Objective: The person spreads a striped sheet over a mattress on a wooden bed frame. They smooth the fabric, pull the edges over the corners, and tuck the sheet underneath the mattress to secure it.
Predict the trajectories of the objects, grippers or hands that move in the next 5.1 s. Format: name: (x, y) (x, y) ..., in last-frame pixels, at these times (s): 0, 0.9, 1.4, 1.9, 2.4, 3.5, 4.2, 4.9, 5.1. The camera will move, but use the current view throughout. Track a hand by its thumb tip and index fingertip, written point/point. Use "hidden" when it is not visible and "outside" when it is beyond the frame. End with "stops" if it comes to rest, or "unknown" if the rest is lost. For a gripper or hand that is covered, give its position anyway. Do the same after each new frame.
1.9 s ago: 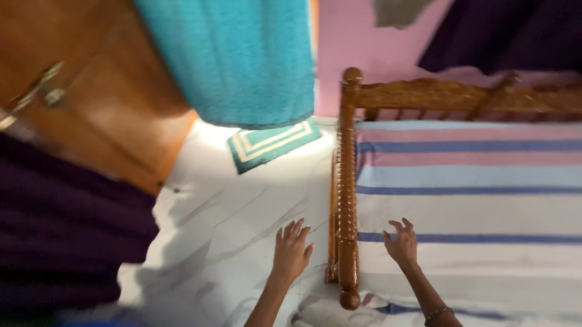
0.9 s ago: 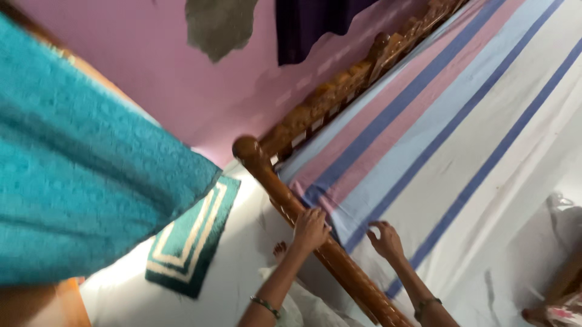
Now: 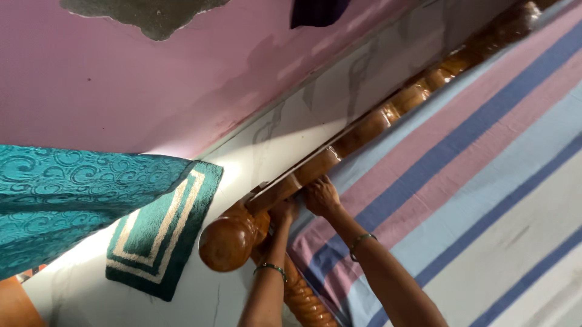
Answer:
striped bed sheet: (482, 191) (486, 175) (502, 183) (553, 201) (574, 267) outside outside outside outside
left hand: (294, 196)/(284, 200) (294, 188)/(286, 194) (300, 183)/(297, 191) (326, 197)/(331, 216) (329, 207)/(335, 218) (276, 229)/(267, 228) (267, 216)/(274, 214) (276, 302)/(263, 270) (256, 255)/(280, 257)
right hand: (308, 197)/(306, 189) (343, 227)/(343, 204) (388, 269)/(403, 243) (447, 318)/(461, 288) outside outside outside outside outside

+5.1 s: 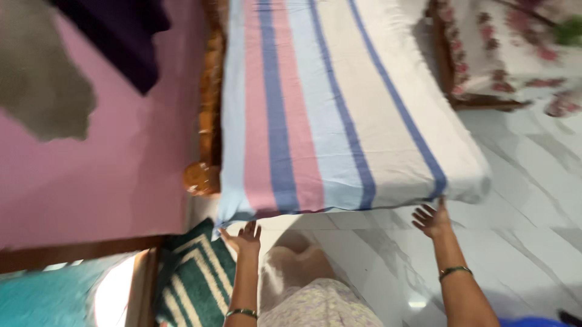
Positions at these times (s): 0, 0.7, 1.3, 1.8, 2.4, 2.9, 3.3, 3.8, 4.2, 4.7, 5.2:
striped bed sheet: (332, 100) (334, 104) (338, 98) (332, 94) (314, 82) (306, 80) (301, 87) (305, 90) (299, 90) (303, 87) (319, 71)
left hand: (220, 229)/(241, 223) (225, 211)/(228, 210) (219, 234)/(222, 246) (268, 171)/(246, 162) (218, 182)/(228, 192) (206, 191)/(216, 186) (213, 188)/(223, 183) (212, 190)/(220, 192) (209, 189)/(220, 192) (233, 183)/(212, 204) (283, 170)/(250, 166)
right hand: (441, 192)/(421, 201) (456, 179)/(444, 178) (439, 203)/(440, 209) (333, 186)/(334, 173) (370, 176)/(379, 155) (353, 193)/(365, 161) (353, 190)/(363, 157) (354, 188)/(362, 157) (355, 190)/(361, 158) (352, 194)/(360, 164) (359, 189)/(366, 154)

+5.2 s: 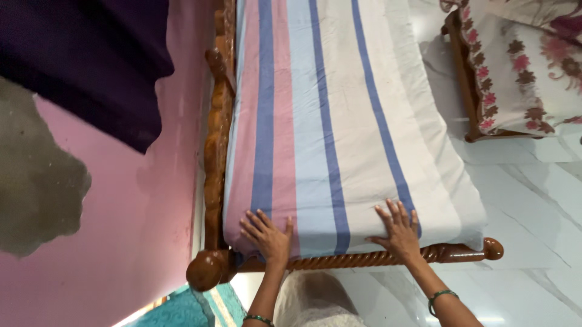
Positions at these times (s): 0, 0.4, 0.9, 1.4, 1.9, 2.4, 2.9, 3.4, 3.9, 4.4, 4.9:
striped bed sheet: (332, 118) (350, 88) (358, 88) (364, 94) (402, 76) (329, 89) (329, 89) (329, 89) (329, 89) (329, 89) (453, 113)
left hand: (289, 217)/(256, 209) (308, 229)/(285, 226) (317, 225)/(294, 231) (376, 221)/(360, 233) (396, 204)/(380, 203) (472, 168)/(452, 159) (488, 126)/(472, 125) (488, 128)/(476, 132) (459, 140)/(448, 147) (449, 143)/(439, 152) (465, 199)/(465, 209)
right hand: (367, 242)/(376, 206) (371, 231)/(378, 216) (379, 221)/(382, 219) (436, 223)/(440, 229) (470, 210)/(470, 198) (520, 149)/(521, 138) (514, 108)/(510, 101) (485, 101)/(477, 96) (442, 106)/(435, 99) (441, 107)/(434, 105) (439, 108)/(431, 106)

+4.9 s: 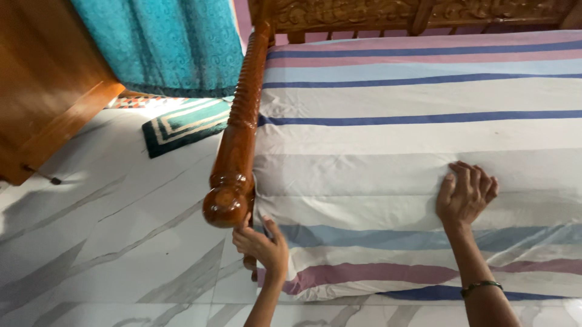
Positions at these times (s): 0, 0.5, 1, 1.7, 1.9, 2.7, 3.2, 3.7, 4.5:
striped bed sheet: (436, 150) (426, 161) (432, 161) (419, 167) (424, 169) (435, 158) (434, 155) (440, 151) (476, 158)
left hand: (271, 215)/(252, 212) (254, 229)/(254, 229) (243, 252)/(240, 260) (255, 255)/(243, 232) (260, 240)/(255, 220) (267, 215)/(271, 210) (262, 219)/(271, 209) (278, 219)/(272, 220) (374, 299)/(363, 262)
right hand: (453, 176)/(452, 169) (383, 194)/(391, 179) (275, 235)/(267, 211) (262, 240)/(260, 224) (270, 246)/(261, 230) (330, 247)/(333, 229) (323, 220)/(328, 201) (347, 272)/(363, 252) (399, 256)/(393, 257)

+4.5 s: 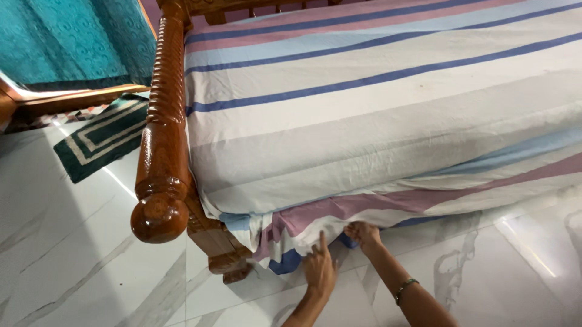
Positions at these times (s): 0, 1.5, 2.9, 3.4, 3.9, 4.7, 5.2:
striped bed sheet: (400, 114) (391, 105) (370, 104) (399, 103) (398, 102) (396, 94) (391, 100)
left hand: (337, 263)/(320, 232) (310, 192)/(302, 192) (286, 226)/(284, 215) (397, 223)/(407, 202) (401, 213)/(400, 180) (412, 212)/(399, 166) (399, 198)/(396, 174)
right hand: (354, 219)/(349, 221) (342, 182)/(344, 176) (264, 249)/(258, 227) (451, 182)/(451, 184) (428, 178)/(437, 164) (415, 168)/(416, 160) (416, 163)/(423, 156)

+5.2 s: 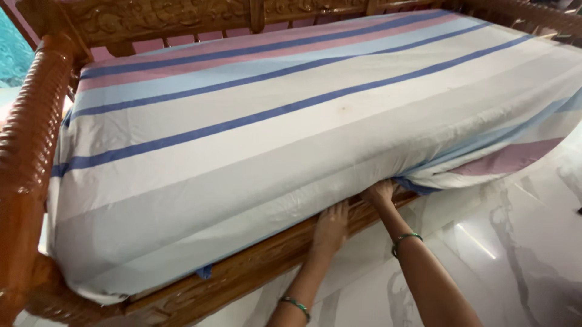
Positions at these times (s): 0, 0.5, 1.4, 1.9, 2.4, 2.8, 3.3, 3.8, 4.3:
striped bed sheet: (327, 127) (323, 132) (334, 127) (340, 118) (341, 119) (342, 116) (331, 122) (339, 113) (352, 106)
left hand: (350, 225)/(343, 200) (341, 219)/(339, 209) (397, 212)/(394, 210) (417, 151)/(438, 121) (417, 150)/(435, 122) (414, 143)/(439, 121) (415, 142)/(439, 120) (418, 141)/(440, 119) (416, 146)/(440, 126)
right hand: (361, 185)/(366, 178) (401, 181)/(404, 174) (391, 187)/(407, 171) (401, 176)/(406, 156) (410, 168)/(434, 151) (417, 158)/(433, 146) (435, 157)/(434, 153) (435, 156)/(436, 154) (422, 164)/(426, 156)

